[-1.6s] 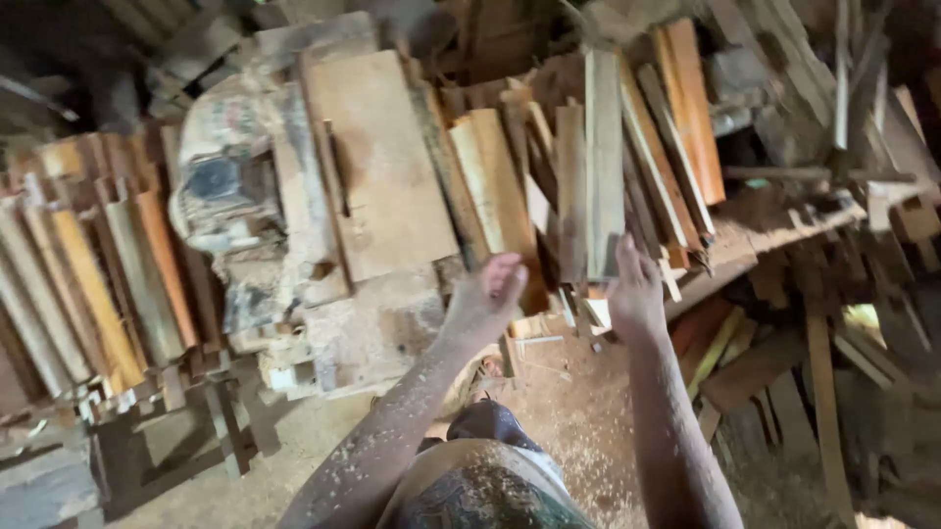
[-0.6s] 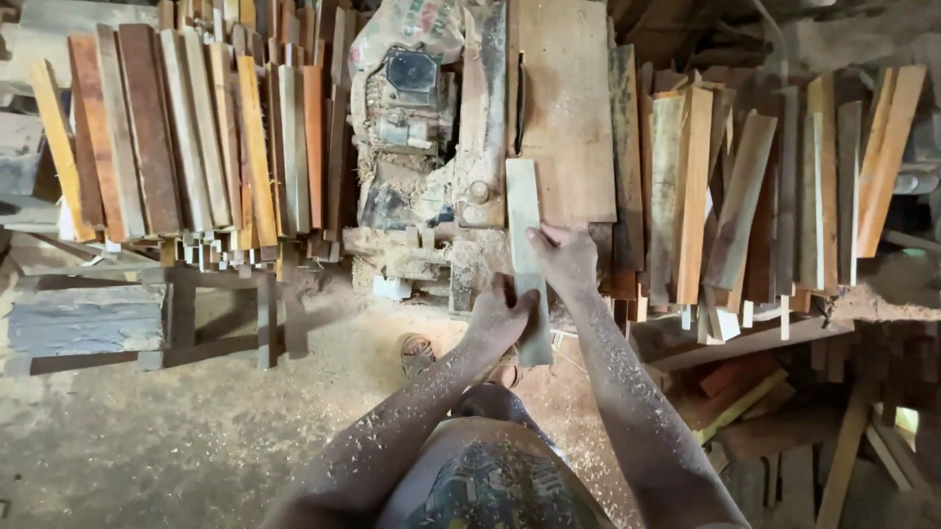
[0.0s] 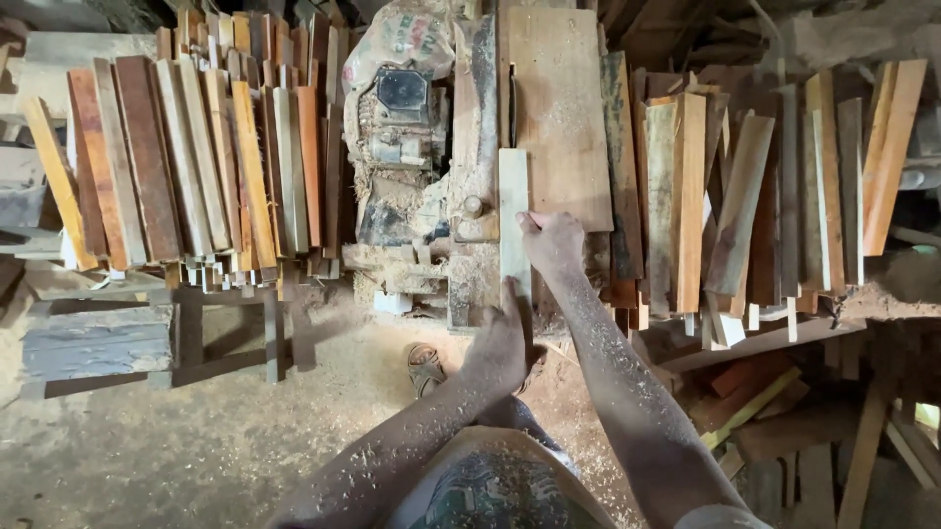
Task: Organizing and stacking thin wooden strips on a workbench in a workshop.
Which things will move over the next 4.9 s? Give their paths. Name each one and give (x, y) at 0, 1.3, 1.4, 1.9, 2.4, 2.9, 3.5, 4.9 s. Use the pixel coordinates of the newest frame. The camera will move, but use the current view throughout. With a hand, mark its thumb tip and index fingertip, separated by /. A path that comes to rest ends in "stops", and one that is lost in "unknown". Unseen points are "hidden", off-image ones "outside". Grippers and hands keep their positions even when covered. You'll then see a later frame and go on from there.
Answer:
pale grey-green wooden plank: (515, 247) (510, 165) (513, 161) (511, 138) (520, 277) (523, 254) (514, 227) (516, 269)
left hand: (542, 346)/(507, 280) (500, 278)/(502, 218) (501, 269)/(504, 208) (524, 238)/(501, 191) (516, 304)/(512, 335) (540, 338)/(514, 305) (501, 340)/(506, 272) (545, 357)/(519, 359)
right hand: (510, 222)/(516, 219) (511, 206)/(520, 196) (513, 200)/(522, 190) (514, 171)/(519, 163) (541, 287)/(528, 255) (520, 238)/(529, 233) (510, 210)/(518, 206) (520, 304)/(536, 296)

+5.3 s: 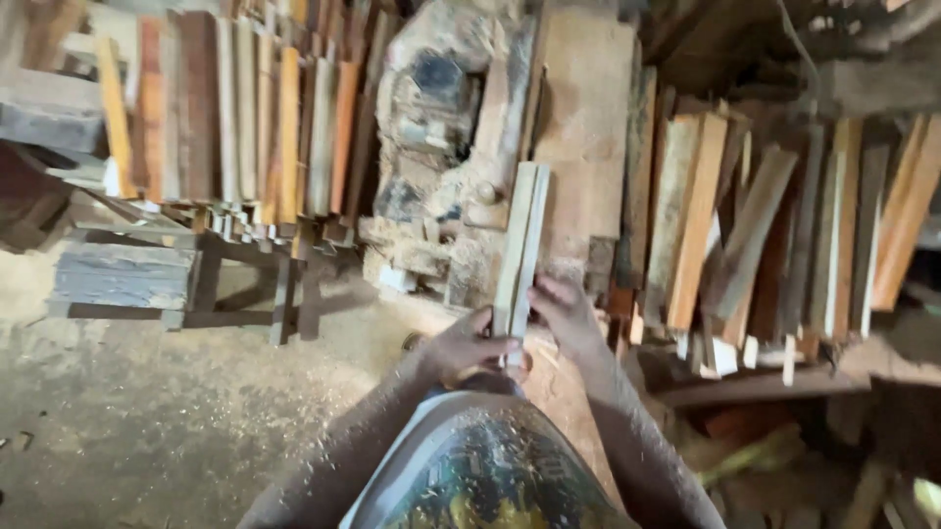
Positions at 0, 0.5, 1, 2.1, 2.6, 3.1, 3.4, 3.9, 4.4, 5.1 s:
pale grey-green wooden plank: (519, 262) (321, 149) (260, 122) stops
orange-yellow wooden plank: (697, 220) (697, 220) (697, 220) (724, 214) (541, 250) (512, 225) (512, 205) (517, 151) (520, 133) (571, 185)
left hand: (533, 335)/(525, 324) (324, 234)/(319, 222) (295, 199)/(286, 182) (652, 283)/(651, 267) (530, 298)/(519, 294) (508, 337)/(501, 268) (499, 312)/(505, 245) (503, 266)/(511, 217) (507, 221)/(513, 188) (508, 262)/(507, 234)
right hand: (519, 285)/(520, 275) (336, 188)/(342, 176) (284, 168)/(284, 167) (720, 221)/(710, 240) (539, 236)/(552, 230) (511, 218)/(520, 214) (512, 200)/(522, 195) (518, 206)/(530, 200) (521, 184)/(527, 182) (554, 206)/(561, 194)

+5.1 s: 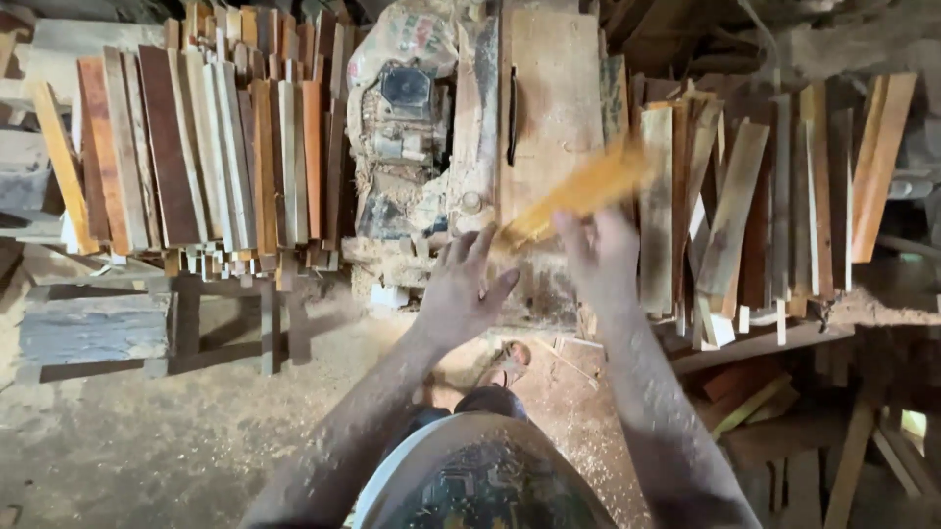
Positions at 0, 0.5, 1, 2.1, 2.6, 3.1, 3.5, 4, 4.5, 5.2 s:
orange-yellow wooden plank: (576, 195) (510, 256) (509, 225) (510, 202) (348, 167) (212, 151) (217, 162) stops
grey-brown wooden plank: (732, 209) (732, 209) (732, 209) (732, 209) (732, 209) (732, 209) (732, 209) (729, 200) (681, 215) (508, 287)
left hand: (518, 278)/(511, 248) (533, 360)/(495, 292) (514, 350)/(502, 272) (521, 294)/(513, 268) (370, 271)/(360, 264) (258, 242)/(244, 223) (456, 274)/(446, 241) (674, 277)/(667, 238) (690, 292)/(659, 278) (483, 310)/(486, 304)
right hand: (557, 215)/(560, 201) (499, 229)/(512, 225) (502, 199)/(515, 200) (514, 246)/(525, 248) (360, 233)/(372, 223) (260, 222)/(268, 221) (454, 246)/(449, 228) (717, 237)/(730, 227) (702, 261)/(682, 266) (545, 291)/(531, 263)

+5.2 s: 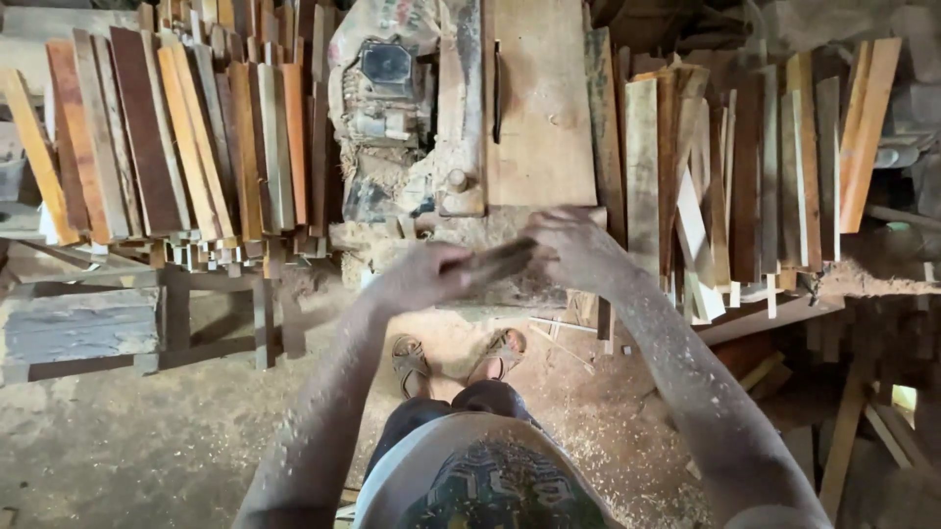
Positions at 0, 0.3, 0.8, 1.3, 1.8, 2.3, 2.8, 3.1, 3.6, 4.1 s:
grey-brown wooden plank: (497, 262) (503, 229) (497, 234) (494, 212) (493, 172) (495, 138) (491, 123) (494, 248) (522, 189) (496, 227)
left hand: (471, 283)/(475, 277) (461, 193)/(462, 192) (524, 329)/(486, 270) (504, 326)/(489, 265) (487, 285)/(489, 228) (485, 248)/(489, 213) (503, 222)/(480, 186) (502, 298)/(483, 297) (522, 269)/(510, 263) (504, 339)/(488, 265)
right hand: (534, 264)/(519, 236) (524, 245)/(534, 234) (488, 227)/(504, 218) (487, 205)/(501, 198) (479, 169)/(496, 162) (486, 178)/(500, 169) (491, 166)/(503, 166) (509, 285)/(508, 270) (520, 181)/(526, 172) (493, 203)/(504, 197)

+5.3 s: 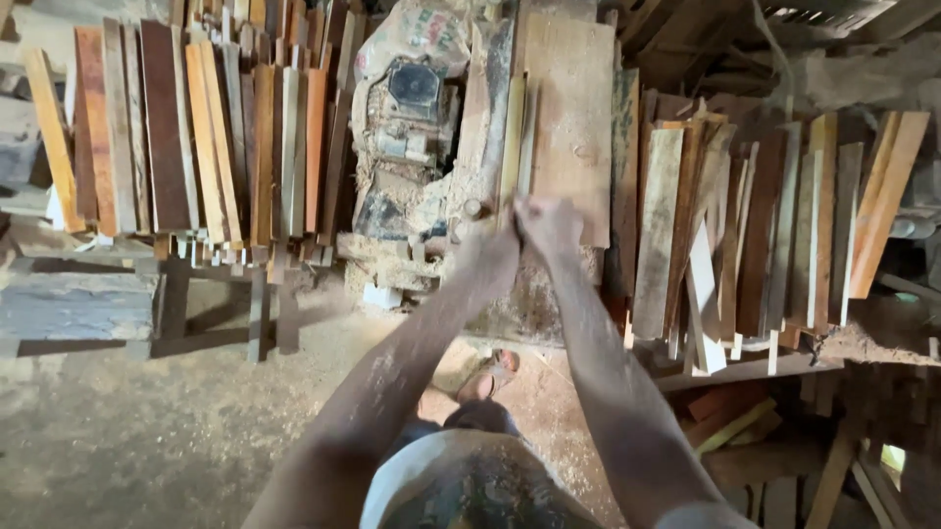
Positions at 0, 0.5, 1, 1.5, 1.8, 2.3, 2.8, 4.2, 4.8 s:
grey-brown wooden plank: (518, 162) (460, 250) (181, 136) (169, 143) stops
whitish weathered wooden plank: (657, 232) (657, 232) (657, 232) (657, 232) (657, 232) (650, 234) (604, 263) (700, 264) (700, 264)
tan-brown wooden plank: hidden hidden hidden hidden hidden (754, 266) (754, 266) (755, 272) (662, 281)
left hand: (522, 273)/(503, 228) (463, 352)/(442, 344) (209, 226)/(195, 223) (250, 235)/(241, 223) (451, 276)/(456, 258) (631, 299)/(624, 275) (621, 335)/(587, 307) (682, 297)/(656, 256) (613, 379)/(614, 331)
right hand: (510, 215)/(519, 215) (459, 307)/(470, 309) (206, 187)/(216, 180) (270, 241)/(264, 235) (459, 282)/(448, 268) (627, 270)/(661, 255) (599, 278)/(595, 287) (730, 298)/(725, 306) (628, 318)/(629, 306)

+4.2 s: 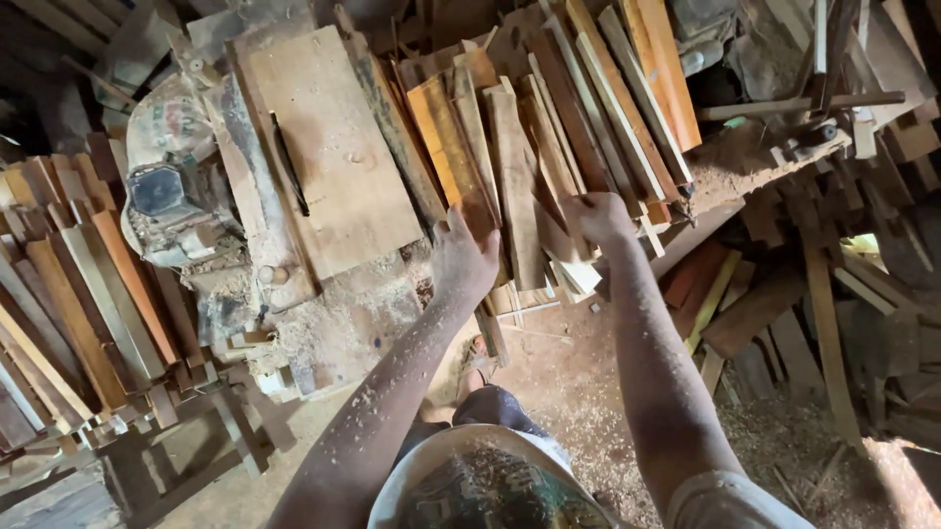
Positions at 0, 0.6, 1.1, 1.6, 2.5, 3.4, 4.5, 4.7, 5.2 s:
tan-brown wooden plank: (562, 173) (404, 258) (331, 322) (330, 300) (313, 293) (287, 208) (290, 285) (321, 333) (309, 297)
left hand: (500, 237)/(460, 210) (427, 367)/(424, 314) (337, 469)/(343, 361) (347, 442)/(349, 377) (366, 399)/(331, 347) (329, 315)/(310, 264) (317, 387)/(324, 377) (362, 413)/(347, 392) (362, 403)/(327, 338)
right hand: (559, 208)/(564, 216) (403, 306)/(418, 287) (370, 284)/(376, 272) (352, 279)/(363, 262) (321, 275)/(330, 257) (330, 241)/(337, 228) (304, 286)/(318, 276) (325, 295)/(338, 293) (315, 271)/(323, 259)

